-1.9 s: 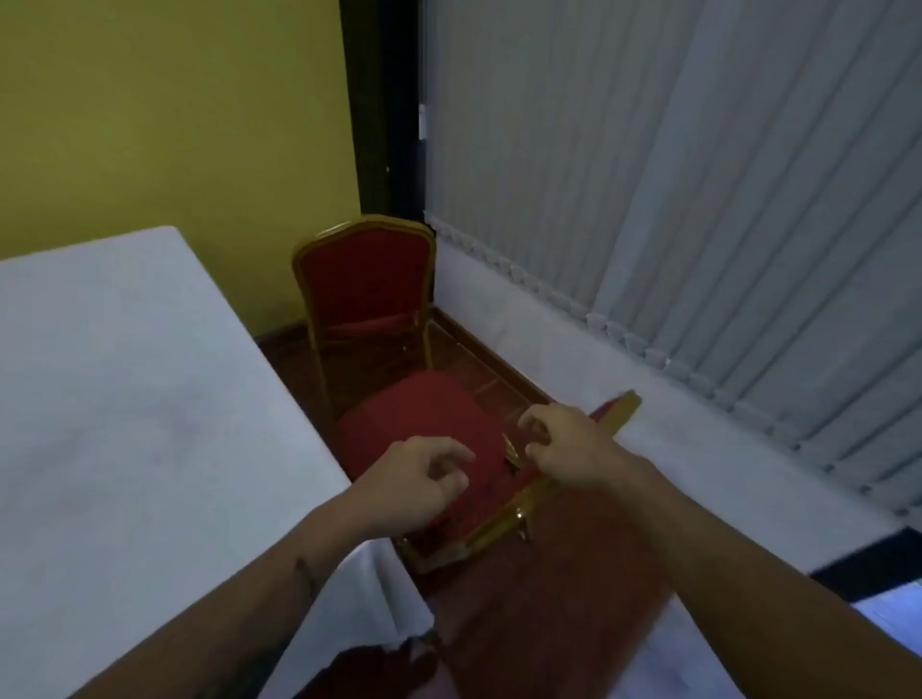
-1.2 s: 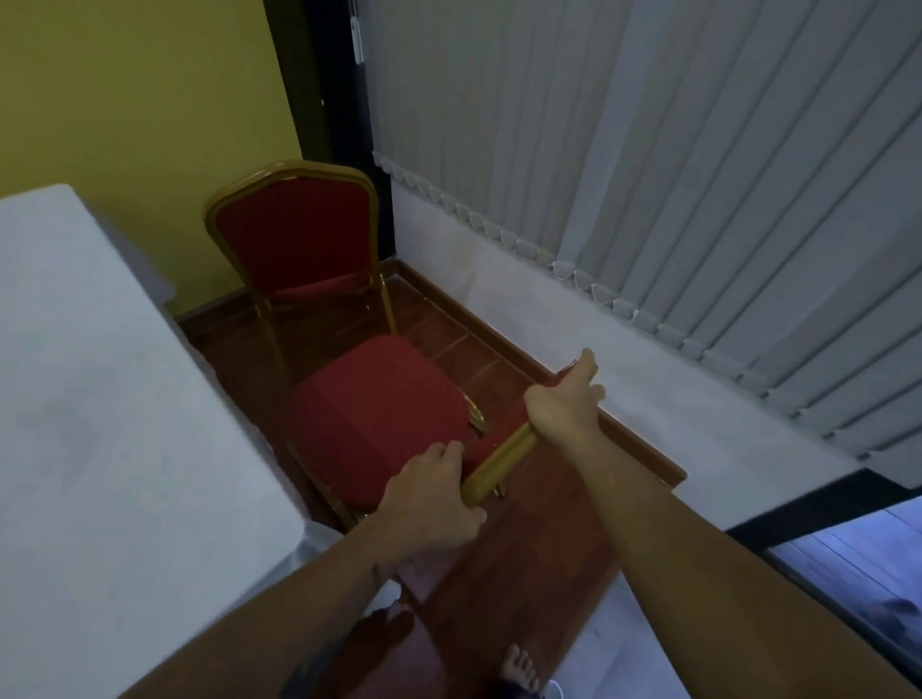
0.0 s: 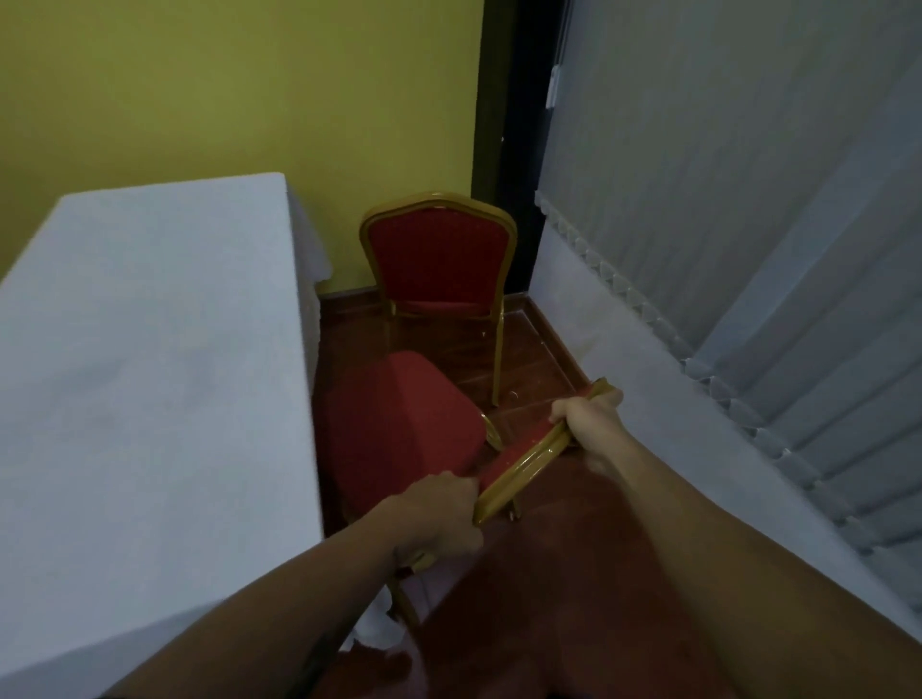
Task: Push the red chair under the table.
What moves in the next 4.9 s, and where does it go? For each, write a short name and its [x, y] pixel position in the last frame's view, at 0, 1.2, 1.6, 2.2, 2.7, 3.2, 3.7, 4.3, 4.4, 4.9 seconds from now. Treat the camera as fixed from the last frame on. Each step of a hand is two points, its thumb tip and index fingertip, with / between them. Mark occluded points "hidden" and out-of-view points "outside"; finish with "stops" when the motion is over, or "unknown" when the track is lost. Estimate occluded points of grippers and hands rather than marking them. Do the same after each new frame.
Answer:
red chair with gold frame: [439, 454] [500, 457] [508, 444] [508, 400] [486, 379] [442, 372] [427, 354] [456, 299] stops
left hand: [482, 536]/[476, 509] [573, 519]/[567, 512] [600, 488]/[575, 484] [608, 413]/[588, 420] [580, 375]/[564, 380] [544, 352]/[512, 356] [525, 323]/[494, 338] [506, 196]/[492, 194] [503, 195]/[486, 190] [462, 215]/[450, 207]
right hand: [552, 421]/[594, 395] [590, 384]/[617, 350] [585, 364]/[592, 321] [575, 313]/[568, 283] [545, 287]/[534, 259] [495, 273]/[485, 250] [467, 262]/[466, 255] [527, 209]/[504, 205] [527, 211]/[503, 208] [502, 233]/[486, 229]

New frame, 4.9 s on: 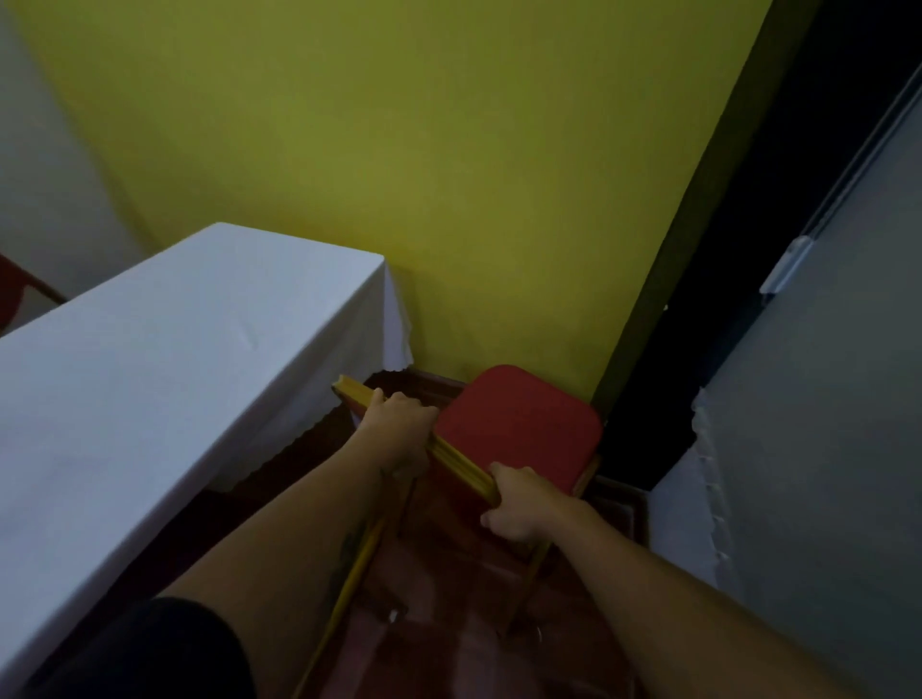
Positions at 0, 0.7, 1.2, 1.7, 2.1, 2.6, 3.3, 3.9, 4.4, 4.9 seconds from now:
red chair with gold frame: [490, 447] [481, 443] [455, 446] [450, 414] [472, 413] [478, 422] [421, 446] [416, 433] [396, 412] [390, 402]
left hand: [423, 456]/[430, 425] [401, 432]/[400, 425] [398, 452]/[396, 440] [400, 435]/[398, 402] [469, 426]/[463, 380] [468, 465]/[471, 465] [499, 505]/[488, 495] [518, 452]/[500, 446] [480, 415]/[466, 408] [471, 389]/[452, 370]
right hand: [487, 511]/[486, 476] [476, 508]/[458, 488] [489, 499]/[461, 483] [546, 427]/[531, 428] [601, 409]/[600, 392] [549, 407]/[565, 413] [543, 410]/[546, 411] [527, 367]/[528, 366] [486, 338]/[485, 338] [472, 317]/[469, 319]

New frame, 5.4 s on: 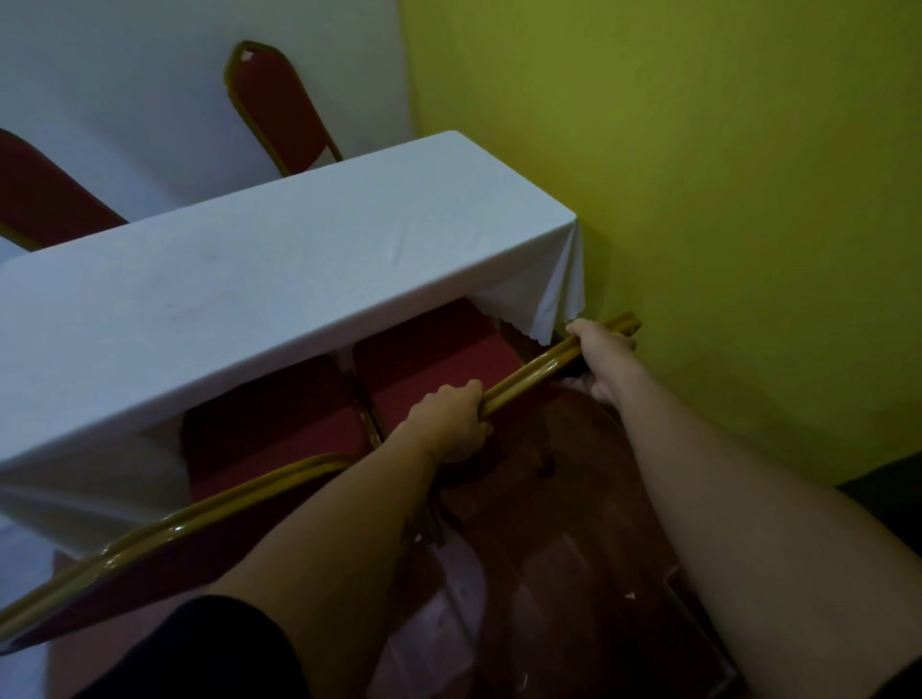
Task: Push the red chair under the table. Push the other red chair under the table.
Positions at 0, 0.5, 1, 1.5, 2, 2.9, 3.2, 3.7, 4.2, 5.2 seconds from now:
red chair with gold frame: [259, 497] [259, 497] [209, 496] [211, 467] [201, 466] [92, 431] stops
red chair with gold frame: [468, 375] [471, 376] [460, 385] [441, 371] [431, 370] [331, 304] stops
red chair with gold frame: [50, 202] [50, 202] [50, 202] [50, 202] [50, 202] [50, 202] [50, 202] [50, 202] [50, 202] [36, 171]
left hand: [490, 427]/[485, 408] [428, 458]/[426, 430] [289, 490]/[298, 476] [293, 469]/[300, 465] [315, 468]/[312, 462] outside outside outside outside outside
right hand: [565, 330]/[581, 338] [521, 344]/[561, 347] [476, 392]/[500, 380] [444, 370]/[475, 365] [402, 386]/[408, 382] outside outside outside outside outside

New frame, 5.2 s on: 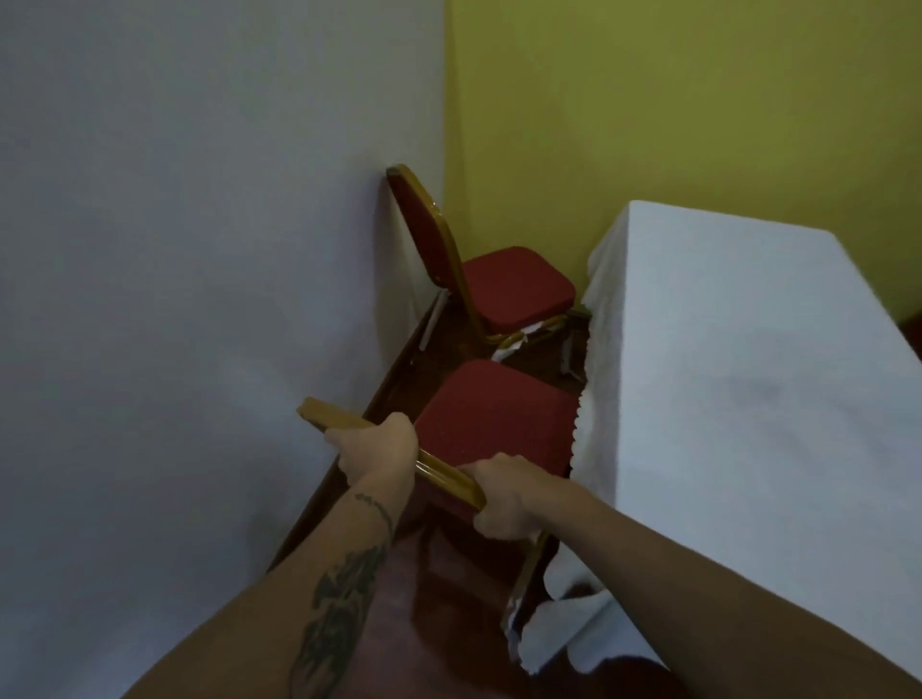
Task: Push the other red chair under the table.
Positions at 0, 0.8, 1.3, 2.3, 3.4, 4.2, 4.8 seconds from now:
red chair with gold frame: [468, 440] [500, 447] [493, 445] [521, 403] [527, 412] stops
red chair with gold frame: [483, 281] [483, 281] [483, 281] [483, 281] [483, 281] [464, 243] [468, 248]
left hand: [392, 424]/[342, 431] [417, 409]/[385, 397] [413, 368]/[397, 348] [480, 303]/[476, 294] [453, 203]/[460, 202] [418, 177]/[398, 178] [418, 184]/[410, 175]
right hand: [482, 516]/[455, 491] [457, 520]/[451, 483] [406, 462]/[431, 421] [447, 376]/[489, 354] [477, 248]/[502, 237] [421, 213]/[436, 210] [416, 210]/[428, 214]

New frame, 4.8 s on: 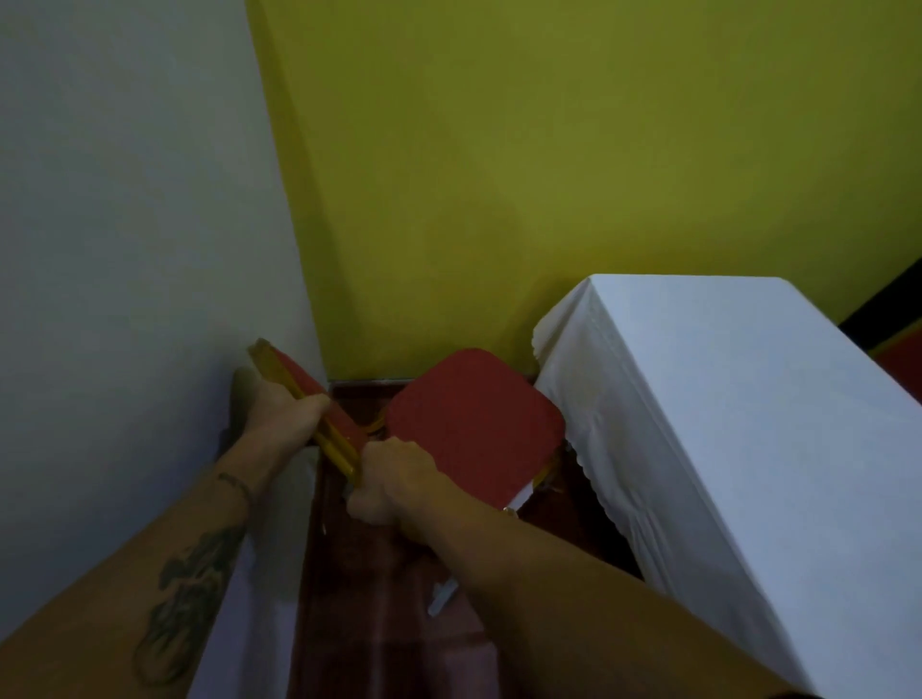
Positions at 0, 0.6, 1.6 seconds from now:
red chair with gold frame: [418, 432] [478, 454] [542, 439]
left hand: [325, 402]/[307, 404] [396, 379]/[372, 371] [504, 351]/[484, 339]
right hand: [352, 493]/[372, 472] [379, 462]/[414, 435] [516, 484]/[528, 454]

